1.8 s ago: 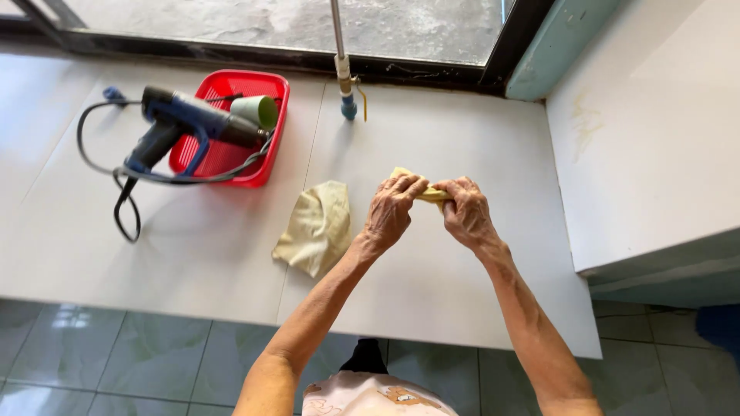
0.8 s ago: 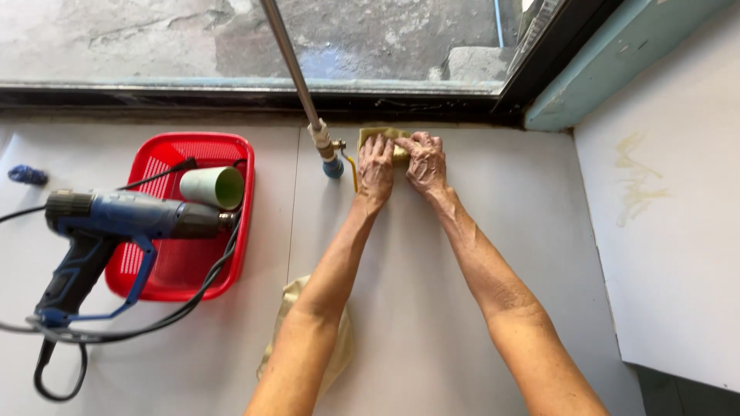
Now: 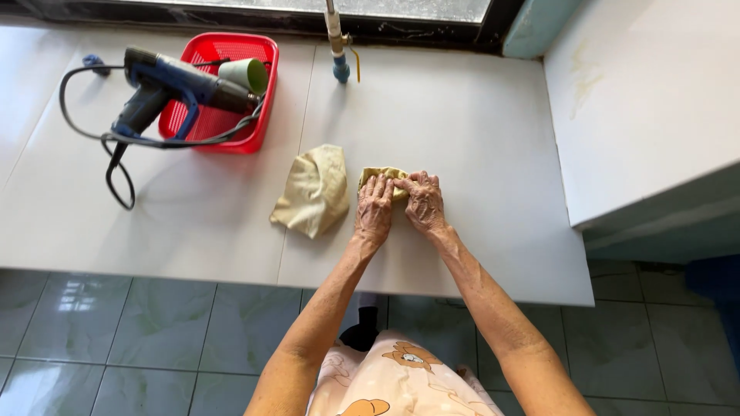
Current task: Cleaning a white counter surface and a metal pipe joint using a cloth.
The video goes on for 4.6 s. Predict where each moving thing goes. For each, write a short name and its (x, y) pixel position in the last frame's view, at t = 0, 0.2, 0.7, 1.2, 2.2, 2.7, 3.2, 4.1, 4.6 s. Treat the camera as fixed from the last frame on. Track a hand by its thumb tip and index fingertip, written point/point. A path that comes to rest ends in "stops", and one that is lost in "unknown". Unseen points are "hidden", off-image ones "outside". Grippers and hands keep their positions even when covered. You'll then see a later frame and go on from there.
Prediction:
folded yellow cloth: (385, 181) (386, 225) (424, 299) (468, 108) (512, 72) (523, 78) (524, 123) (560, 267) (584, 284)
left hand: (381, 203)/(389, 178) (385, 249)/(391, 223) (401, 300)/(418, 281) (451, 112)/(472, 91) (499, 92)/(507, 72) (514, 93)/(521, 84) (519, 142)/(528, 130) (534, 289)/(557, 274) (565, 270)/(595, 267)
right hand: (415, 192)/(396, 181) (416, 237)/(399, 226) (447, 296)/(429, 286) (485, 110)/(475, 98) (520, 82)/(515, 76) (524, 111)/(527, 90) (523, 155)/(531, 139) (568, 294)/(559, 277) (602, 292)/(597, 282)

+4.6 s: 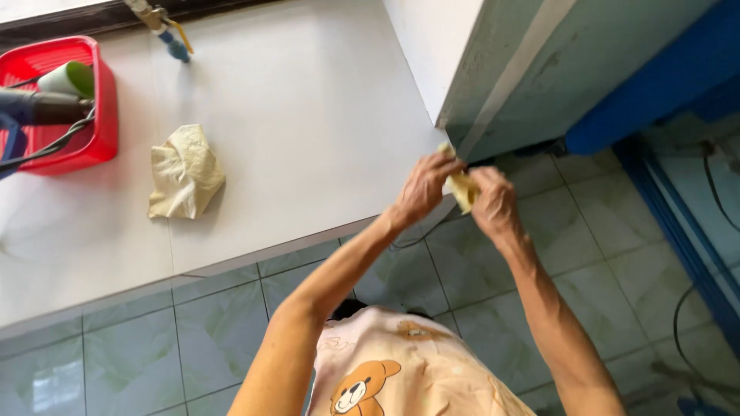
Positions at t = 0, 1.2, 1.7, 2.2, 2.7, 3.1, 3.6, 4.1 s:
folded yellow cloth: (459, 183) (419, 145) (419, 134) (419, 164) (419, 134) (383, 199) (431, 192) (459, 175)
left hand: (439, 177)/(462, 163) (388, 167)/(407, 155) (411, 158)/(426, 145) (402, 187)/(416, 177) (413, 147)/(422, 145) (365, 213)/(381, 211) (425, 207)/(433, 199) (453, 200)/(463, 194)
right hand: (477, 184)/(470, 177) (430, 169)/(424, 152) (434, 152)/(430, 145) (427, 180)/(420, 174) (435, 145)/(429, 136) (387, 231)/(388, 218) (428, 217)/(436, 212) (443, 194)/(461, 197)

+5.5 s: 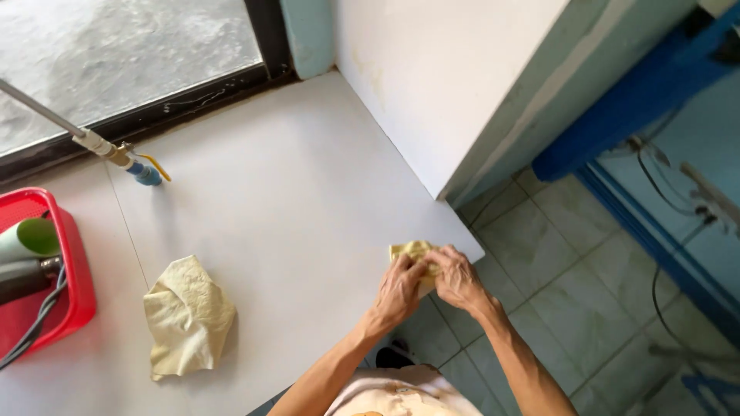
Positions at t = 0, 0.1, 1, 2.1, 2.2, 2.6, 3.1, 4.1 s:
folded yellow cloth: (416, 257) (416, 249) (424, 193) (473, 91) (479, 66) (463, 106) (461, 135) (424, 150)
left hand: (415, 276)/(425, 258) (419, 272)/(426, 260) (426, 214)/(421, 181) (478, 116)/(483, 106) (482, 99)/(490, 84) (477, 131)/(483, 109) (476, 153)/(483, 134) (440, 178)/(438, 169)
right hand: (445, 265)/(427, 251) (441, 257)/(423, 248) (417, 194)/(417, 169) (485, 118)/(483, 100) (494, 97)/(496, 74) (485, 127)/(486, 111) (490, 155)/(488, 139) (424, 179)/(419, 157)

